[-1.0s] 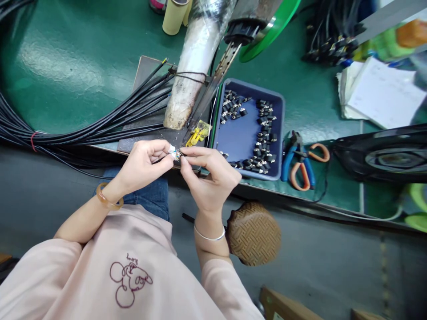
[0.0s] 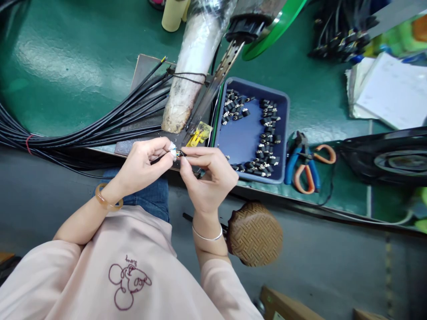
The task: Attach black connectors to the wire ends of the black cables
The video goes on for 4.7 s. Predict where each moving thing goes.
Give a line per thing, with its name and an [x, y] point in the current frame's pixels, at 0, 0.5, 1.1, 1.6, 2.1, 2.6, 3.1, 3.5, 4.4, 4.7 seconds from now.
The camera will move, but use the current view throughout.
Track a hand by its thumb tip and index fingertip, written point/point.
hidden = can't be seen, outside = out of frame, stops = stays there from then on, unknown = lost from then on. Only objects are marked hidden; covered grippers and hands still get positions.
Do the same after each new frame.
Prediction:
black cable with colored wire ends: [157, 159] [156, 157] [158, 154] [158, 159] [153, 165] [151, 165] [153, 156] [154, 155] [160, 168] [152, 170]
small black connector: [181, 154] [182, 151] [185, 147] [184, 151] [183, 159] [182, 156] [184, 146] [186, 146] [190, 162] [186, 164]
thin silver solder wire: hidden hidden hidden hidden [208, 119] [219, 116] [211, 114] [214, 114] [214, 121] [203, 122]
left hand: [176, 154]/[167, 164] [175, 154]/[169, 162] [175, 150]/[170, 159] [176, 155]/[171, 164] [178, 164]/[169, 177] [173, 159]/[171, 168] [177, 150]/[172, 161] [178, 150]/[175, 159] [176, 170]/[178, 168] [170, 170]/[170, 180]
right hand: [181, 158]/[181, 165] [182, 158]/[181, 167] [182, 155]/[183, 163] [185, 157]/[184, 161] [186, 160]/[188, 166] [197, 163]/[199, 163] [183, 156]/[183, 161] [183, 153]/[183, 158] [191, 157]/[186, 166] [185, 162]/[179, 161]

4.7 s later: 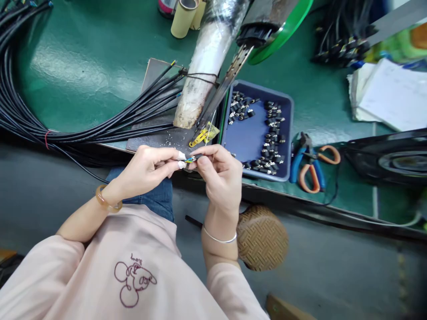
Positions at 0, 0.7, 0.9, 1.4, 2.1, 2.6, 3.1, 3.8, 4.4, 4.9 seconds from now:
black cable with colored wire ends: [163, 164] [161, 161] [161, 159] [163, 153] [164, 153] [168, 163] [164, 167] [157, 170] [157, 167] [161, 164]
small black connector: [197, 157] [192, 153] [193, 149] [196, 140] [196, 141] [200, 153] [200, 164] [183, 166] [184, 159] [189, 157]
thin silver solder wire: [215, 117] [230, 118] [224, 119] [219, 109] [222, 110] [232, 111] [214, 122] [216, 122] [220, 120] [227, 119]
left hand: [182, 164]/[180, 174] [178, 158]/[184, 161] [179, 156]/[184, 158] [181, 149]/[188, 147] [181, 150]/[188, 148] [184, 161]/[191, 159] [192, 168]/[181, 176] [178, 174]/[172, 178] [176, 164]/[173, 171] [177, 161]/[178, 167]
right hand: [197, 155]/[190, 156] [230, 168]/[231, 154] [230, 160]/[241, 150] [194, 149]/[195, 153] [193, 153]/[196, 156] [213, 152]/[208, 149] [198, 164]/[188, 165] [184, 167]/[175, 163] [179, 164]/[178, 165] [236, 168]/[247, 160]

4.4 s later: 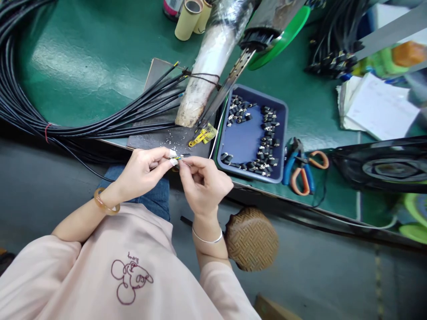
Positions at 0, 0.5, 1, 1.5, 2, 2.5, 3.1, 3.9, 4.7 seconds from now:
black cable with colored wire ends: [157, 164] [161, 161] [167, 151] [169, 145] [170, 144] [170, 151] [167, 158] [167, 149] [169, 143]
small black connector: [185, 157] [190, 155] [193, 147] [195, 140] [196, 141] [197, 148] [197, 156] [194, 146] [198, 138]
thin silver solder wire: [221, 120] [228, 119] [227, 109] [225, 108] [226, 108] [222, 112] [214, 119] [219, 114] [227, 105]
left hand: [177, 161]/[173, 169] [178, 158]/[178, 164] [182, 150]/[178, 156] [185, 145]/[179, 151] [187, 145]/[183, 150] [188, 153]/[184, 159] [187, 159]/[185, 165] [188, 148]/[186, 155] [189, 142]/[187, 147]
right hand: [179, 162]/[179, 163] [235, 167]/[246, 158] [190, 153]/[191, 158] [193, 147]/[193, 152] [193, 148]/[194, 152] [193, 156]/[196, 160] [196, 157]/[198, 160] [219, 156]/[227, 151] [195, 149]/[197, 153]

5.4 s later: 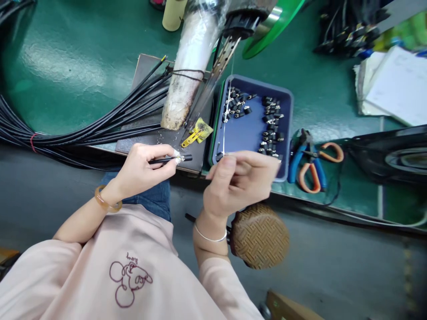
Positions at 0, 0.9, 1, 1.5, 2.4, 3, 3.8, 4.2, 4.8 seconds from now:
black cable with colored wire ends: [158, 160] [150, 168] [150, 168] [150, 170] [154, 165] [153, 166] [155, 166] [156, 159] [156, 149]
small black connector: [187, 157] [183, 166] [183, 165] [180, 160] [181, 158] [181, 157] [182, 156] [182, 152] [184, 145]
thin silver solder wire: [226, 111] [211, 119] [213, 119] [209, 122] [211, 123] [210, 120] [210, 122] [208, 115] [208, 109]
left hand: [174, 161]/[176, 166] [176, 176]/[172, 172] [174, 174]/[172, 172] [173, 171]/[169, 171] [173, 162]/[174, 166] [172, 165]/[172, 167] [170, 163]/[175, 163] [172, 156]/[176, 157] [176, 145]/[171, 154]
right hand: [213, 156]/[211, 157] [192, 166]/[188, 161] [193, 168]/[191, 160] [181, 168]/[178, 170] [230, 165]/[237, 158] [178, 164]/[173, 162] [206, 168]/[205, 161] [183, 161]/[184, 165] [185, 155]/[186, 162]

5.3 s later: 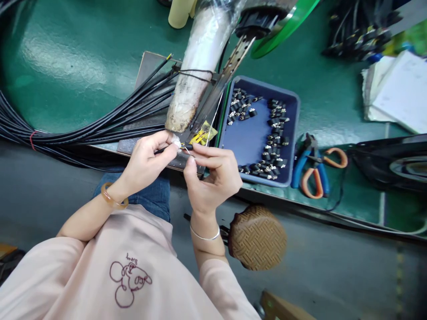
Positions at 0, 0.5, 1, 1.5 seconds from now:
left hand: [179, 145]/[173, 155] [179, 146]/[172, 156] [176, 151]/[169, 159] [175, 153]/[172, 160]

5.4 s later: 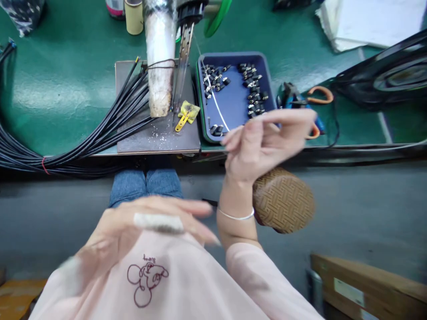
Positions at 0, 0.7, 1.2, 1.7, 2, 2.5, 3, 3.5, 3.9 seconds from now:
black cable with colored wire ends: hidden [131, 129] [164, 185] [146, 153] [153, 154] [159, 162] [154, 159] [158, 161] [160, 158]
small black connector: hidden hidden [237, 116] [181, 150] [185, 138] [179, 148] [176, 144] [178, 143] [175, 140]
thin silver solder wire: [214, 98] [228, 65] [210, 74] [184, 105] [185, 98] [187, 98] [184, 101] [183, 105] [187, 104]
left hand: [157, 249]/[167, 205] [137, 129]/[142, 126] [178, 195]/[174, 196] [172, 149]/[160, 149] [178, 147]/[170, 154] [178, 159]/[174, 170] [174, 154]/[172, 156] [173, 152]/[174, 157] [168, 152]/[170, 158]
right hand: [256, 124]/[254, 129] [250, 113]/[251, 116] [232, 112]/[238, 115] [180, 156]/[185, 160] [186, 148]/[187, 147] [181, 150]/[180, 154] [177, 150]/[175, 152] [180, 151]/[176, 151] [175, 152]/[174, 157]

